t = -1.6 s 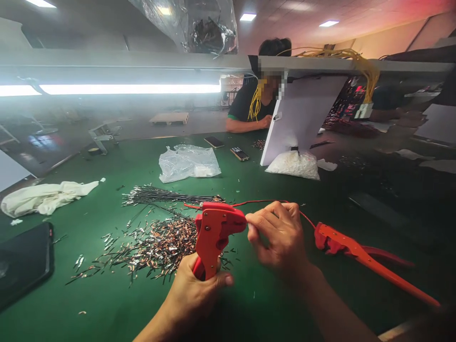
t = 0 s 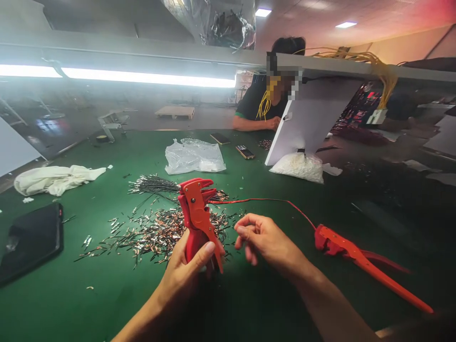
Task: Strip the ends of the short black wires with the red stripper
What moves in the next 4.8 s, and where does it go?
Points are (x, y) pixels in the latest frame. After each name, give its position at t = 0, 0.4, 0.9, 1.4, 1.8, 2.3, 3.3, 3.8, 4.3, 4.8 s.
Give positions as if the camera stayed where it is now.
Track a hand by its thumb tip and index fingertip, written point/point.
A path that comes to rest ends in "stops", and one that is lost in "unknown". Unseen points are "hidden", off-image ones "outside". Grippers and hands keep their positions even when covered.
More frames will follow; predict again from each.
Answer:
red wire stripper: (199, 220) (210, 217) (239, 201) (282, 186) (277, 181) (265, 184) (266, 201) (269, 208) (261, 208) (259, 228)
short black wire: (239, 220) (233, 224) (224, 252) (213, 285) hidden hidden hidden hidden hidden hidden
left hand: (215, 241)/(216, 242) (221, 228)/(223, 232) (240, 225)/(240, 236) (262, 257)/(258, 239) (262, 241)/(250, 233) (243, 230)/(247, 223) (286, 213)/(278, 230) (284, 236)/(275, 266) (263, 226)/(257, 272) (268, 294)/(252, 293)
right hand: (235, 223)/(235, 230) (233, 227)/(228, 227) (247, 252)/(234, 212) (269, 228)/(263, 198) (266, 226)/(264, 179) (269, 243)/(247, 191) (266, 220)/(253, 204) (271, 229)/(261, 231) (275, 225)/(270, 260) (267, 251)/(271, 285)

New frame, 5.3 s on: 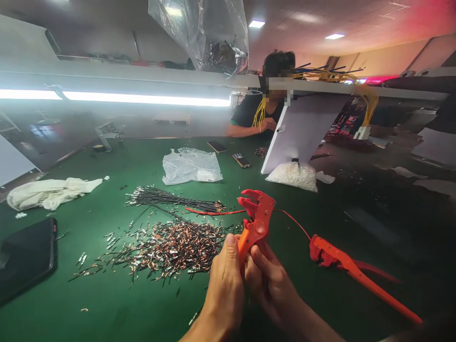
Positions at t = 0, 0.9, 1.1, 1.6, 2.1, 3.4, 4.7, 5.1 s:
red wire stripper: (255, 226) (265, 209) (261, 221) (268, 216) (269, 217) (263, 230) (249, 263) (248, 263)
short black wire: hidden hidden (218, 283) hidden hidden hidden (166, 273) (163, 275)
right hand: (252, 246)/(243, 237) (261, 243)/(253, 221) (260, 245)/(252, 231) (264, 241)/(258, 225) (266, 239)/(260, 226) (266, 262)/(250, 242) (263, 317)/(240, 288) (259, 314)/(239, 289)

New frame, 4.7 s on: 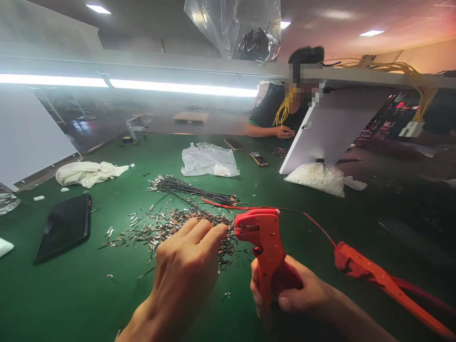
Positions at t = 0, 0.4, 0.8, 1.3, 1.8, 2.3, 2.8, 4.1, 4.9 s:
short black wire: (187, 250) (184, 251) (183, 252) (180, 250) (184, 245) (186, 244) (186, 244) (215, 247) (216, 254)
left hand: (210, 234)/(225, 235) (217, 236)/(226, 239) (216, 236)/(222, 249) (214, 237)/(220, 250) (213, 235)/(223, 238) (210, 235)/(221, 238) (212, 234)/(222, 234) (227, 242)/(235, 248) (234, 246)/(239, 255)
right hand: (283, 311)/(258, 279) (279, 307)/(256, 280) (277, 311)/(255, 282) (270, 309)/(256, 284) (268, 312)/(266, 297) (268, 300)/(266, 296) (271, 295)/(260, 283) (276, 283)/(255, 275) (287, 286)/(264, 288)

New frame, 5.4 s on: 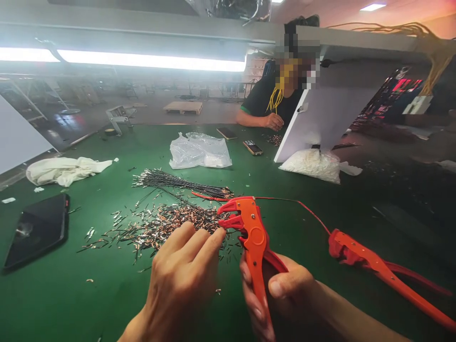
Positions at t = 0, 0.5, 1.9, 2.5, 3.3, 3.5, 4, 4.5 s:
short black wire: (189, 249) (169, 255) (176, 254) (172, 245) (204, 238) (204, 236) (200, 235) (204, 231)
left hand: (213, 240)/(224, 236) (197, 230)/(208, 234) (206, 238)/(215, 248) (195, 242)/(216, 246) (206, 233)/(211, 240) (206, 232)/(212, 237) (202, 231)/(210, 235) (203, 232)/(211, 239)
right hand: (272, 289)/(249, 280) (270, 303)/(250, 284) (270, 304)/(258, 299) (263, 303)/(261, 297) (256, 281)/(261, 279) (256, 278)/(262, 279) (258, 284)/(261, 297) (264, 291)/(254, 301)

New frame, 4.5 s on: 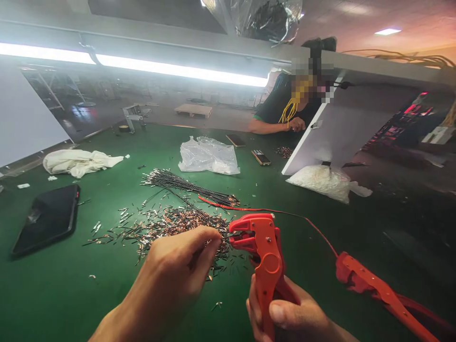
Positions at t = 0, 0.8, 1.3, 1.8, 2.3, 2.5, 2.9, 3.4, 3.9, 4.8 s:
red wire stripper: (267, 261) (270, 261) (271, 257) (272, 261) (272, 263) (271, 264) (266, 270) stops
short black wire: (215, 240) (212, 249) (210, 244) (214, 244) (173, 273) (166, 271) (162, 271) (157, 270) (157, 265) (171, 258)
left hand: (214, 241)/(221, 249) (217, 248)/(228, 244) (208, 249)/(223, 247) (211, 245)/(223, 244) (206, 244)/(221, 255) (207, 247)/(220, 243) (213, 250)/(225, 251) (205, 255)/(214, 275) (208, 258)/(222, 265) (202, 251)/(209, 260)
right hand: (272, 311)/(259, 320) (264, 299)/(270, 303) (268, 297)/(267, 314) (287, 301)/(276, 328) (290, 311)/(275, 329) (288, 312)/(272, 327) (280, 331)/(257, 332) (274, 337)/(255, 337) (266, 328)/(263, 331) (255, 314)/(262, 322)

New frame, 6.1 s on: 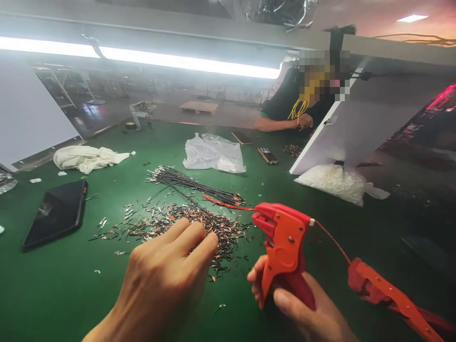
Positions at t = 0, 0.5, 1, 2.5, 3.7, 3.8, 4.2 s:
red wire stripper: (284, 252) (297, 239) (270, 245) (250, 223) (233, 271) stops
short black wire: (172, 247) (199, 268) (215, 274) (175, 263) (182, 269) stops
left hand: (207, 242)/(211, 255) (248, 276)/(244, 281) (233, 282)/(242, 308) (193, 252)/(201, 256) (201, 267)/(213, 268) (202, 267)/(215, 269) (202, 270)/(217, 280)
right hand: (275, 286)/(257, 270) (271, 268)/(267, 257) (262, 277)/(257, 267) (242, 257)/(234, 239) (247, 325)/(218, 330) (246, 324)/(221, 329) (239, 301)/(224, 329)

